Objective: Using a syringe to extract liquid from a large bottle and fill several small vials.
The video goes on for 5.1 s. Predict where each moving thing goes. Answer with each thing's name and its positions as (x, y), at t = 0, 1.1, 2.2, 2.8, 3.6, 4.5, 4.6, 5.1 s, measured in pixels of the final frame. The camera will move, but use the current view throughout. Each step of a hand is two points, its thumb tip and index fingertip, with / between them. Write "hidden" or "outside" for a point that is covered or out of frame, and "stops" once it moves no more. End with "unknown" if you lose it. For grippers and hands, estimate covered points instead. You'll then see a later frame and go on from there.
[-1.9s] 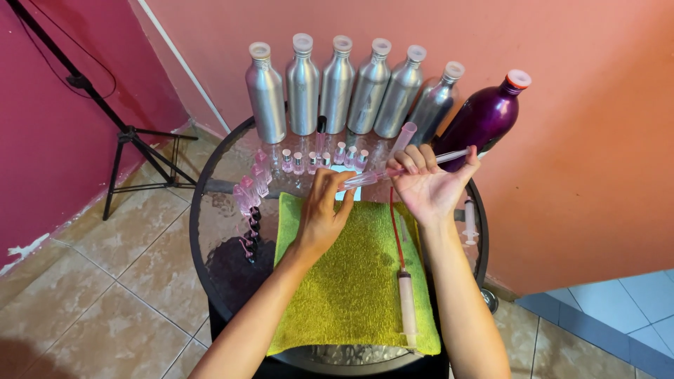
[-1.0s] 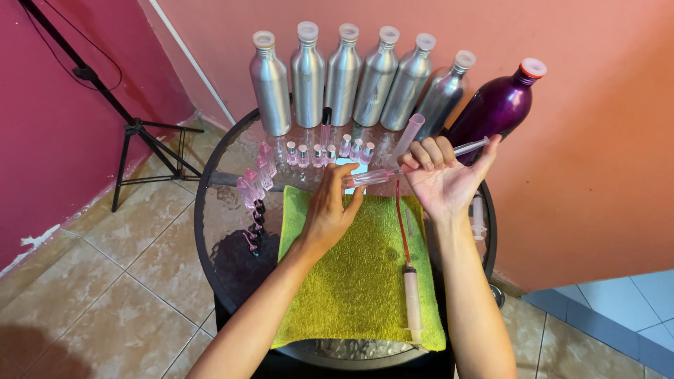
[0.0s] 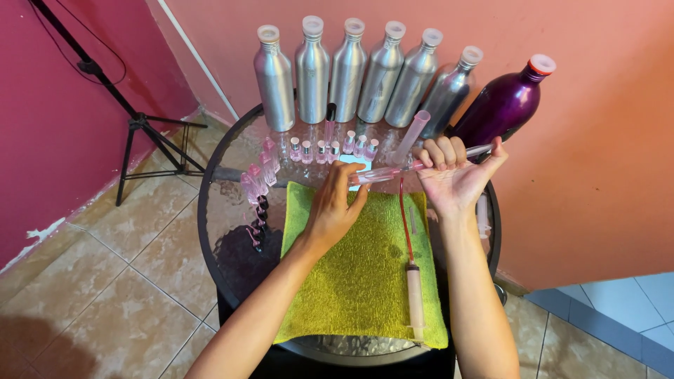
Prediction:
left hand: (366, 186)/(363, 170) (366, 187)/(364, 177) (368, 186)/(366, 176) (373, 192)/(372, 177) stops

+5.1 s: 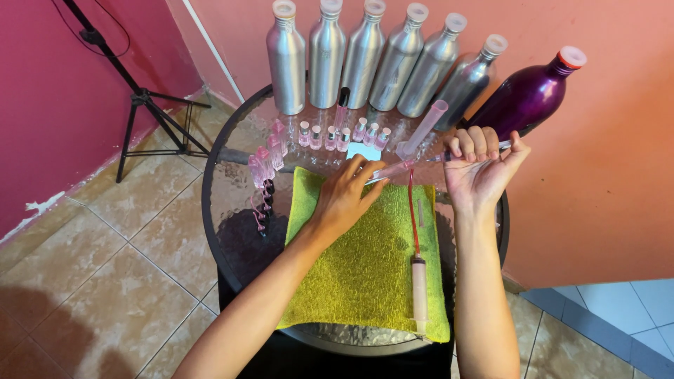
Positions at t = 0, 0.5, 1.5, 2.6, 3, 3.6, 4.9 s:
clear syringe with pink liquid: (476, 152) (476, 152) (453, 164) (455, 155) (437, 154) (445, 159) (450, 164)
small clear glass vial: (386, 173) (387, 174) (386, 177) (389, 187) (393, 196) (401, 202) (400, 208)
left hand: (383, 184)/(383, 171) (383, 183)/(384, 171) (383, 188)/(380, 176) (389, 197)/(388, 184) (396, 209)/(395, 196) (400, 216)/(399, 203) (402, 220)/(399, 210)
right hand: (518, 133)/(496, 159) (516, 136)/(497, 160) (492, 152)/(470, 180) (505, 143)/(456, 151) (456, 139)/(449, 128) (468, 130)/(453, 133) (474, 133)/(459, 131)

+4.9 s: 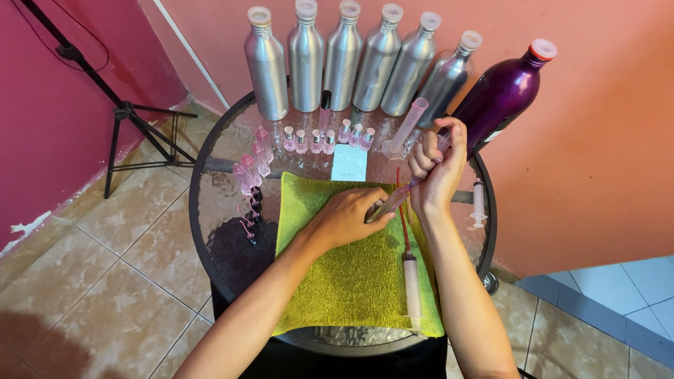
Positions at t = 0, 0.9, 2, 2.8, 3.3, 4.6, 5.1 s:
clear syringe with pink liquid: (433, 158) (429, 155) (451, 160) stops
small clear glass vial: (389, 204) (402, 201) (396, 204) stops
left hand: (391, 217)/(388, 206) (401, 218)/(393, 209) (395, 218)/(396, 204) (396, 218)/(394, 207) (389, 219)/(399, 190) (392, 218)/(401, 197) (391, 217)/(401, 196)
right hand: (454, 127)/(440, 125) (448, 126)/(431, 118) (489, 134)/(469, 129) (482, 131)/(462, 130) (482, 130)/(464, 129) (481, 130)/(463, 137) (481, 130)/(463, 138)

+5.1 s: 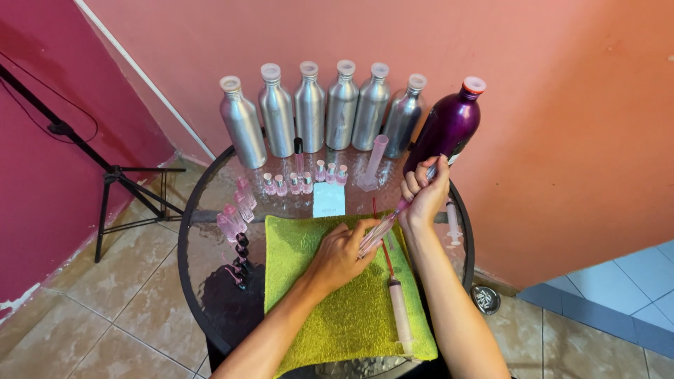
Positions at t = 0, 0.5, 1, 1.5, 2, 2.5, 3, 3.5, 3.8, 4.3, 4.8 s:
clear syringe with pink liquid: (419, 187) (421, 186) (422, 186) (422, 186) (424, 185) (425, 186) (433, 186) (431, 180) (428, 179) (429, 187) (430, 187)
right hand: (441, 156)/(427, 165) (444, 156)/(429, 165) (446, 156)/(432, 165) (446, 154)/(435, 166) (448, 153)/(435, 166) (450, 154)/(436, 167) (464, 154)/(447, 166) (445, 162)/(442, 158) (437, 173)/(443, 151) (454, 155)/(443, 147) (459, 154)/(445, 147)

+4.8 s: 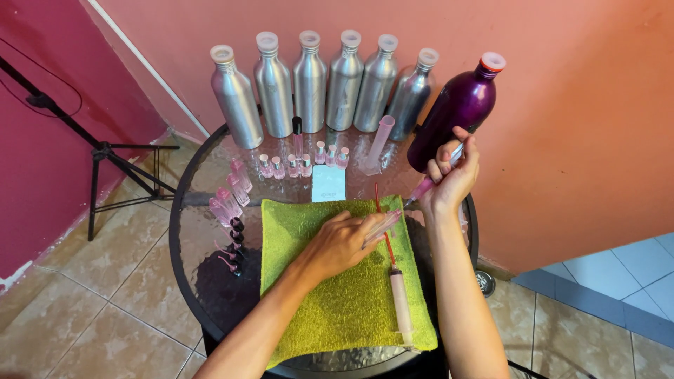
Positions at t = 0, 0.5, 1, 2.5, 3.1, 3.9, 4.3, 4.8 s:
right hand: (471, 137)/(456, 129) (474, 137)/(458, 128) (475, 137)/(459, 128) (478, 138)/(461, 127) (482, 138)/(464, 130) (483, 135)/(461, 140) (486, 135)/(465, 145) (486, 137)/(464, 145)

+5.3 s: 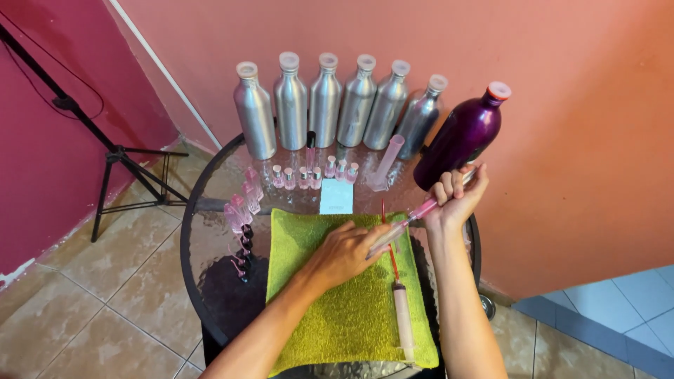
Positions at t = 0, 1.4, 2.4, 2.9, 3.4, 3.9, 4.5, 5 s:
clear syringe with pink liquid: (442, 195) (426, 177) (422, 179) (424, 185) (417, 169) (417, 169) (413, 173) (407, 169)
small clear glass vial: (386, 238) (352, 203) (356, 202) (361, 203) (349, 196) (350, 196) (341, 192) (340, 191)
left hand: (380, 251)/(393, 229) (353, 210)/(353, 198) (355, 212)/(359, 197) (357, 216)/(353, 196) (351, 206)/(342, 197) (350, 206)/(342, 197) (338, 203)/(336, 191) (337, 199)/(337, 191)
right hand: (483, 165)/(464, 169) (477, 162)/(439, 174) (469, 158)/(441, 179) (474, 164)/(443, 183) (474, 154)/(411, 155) (477, 157)/(428, 176) (468, 160)/(427, 179) (464, 159)/(404, 175)

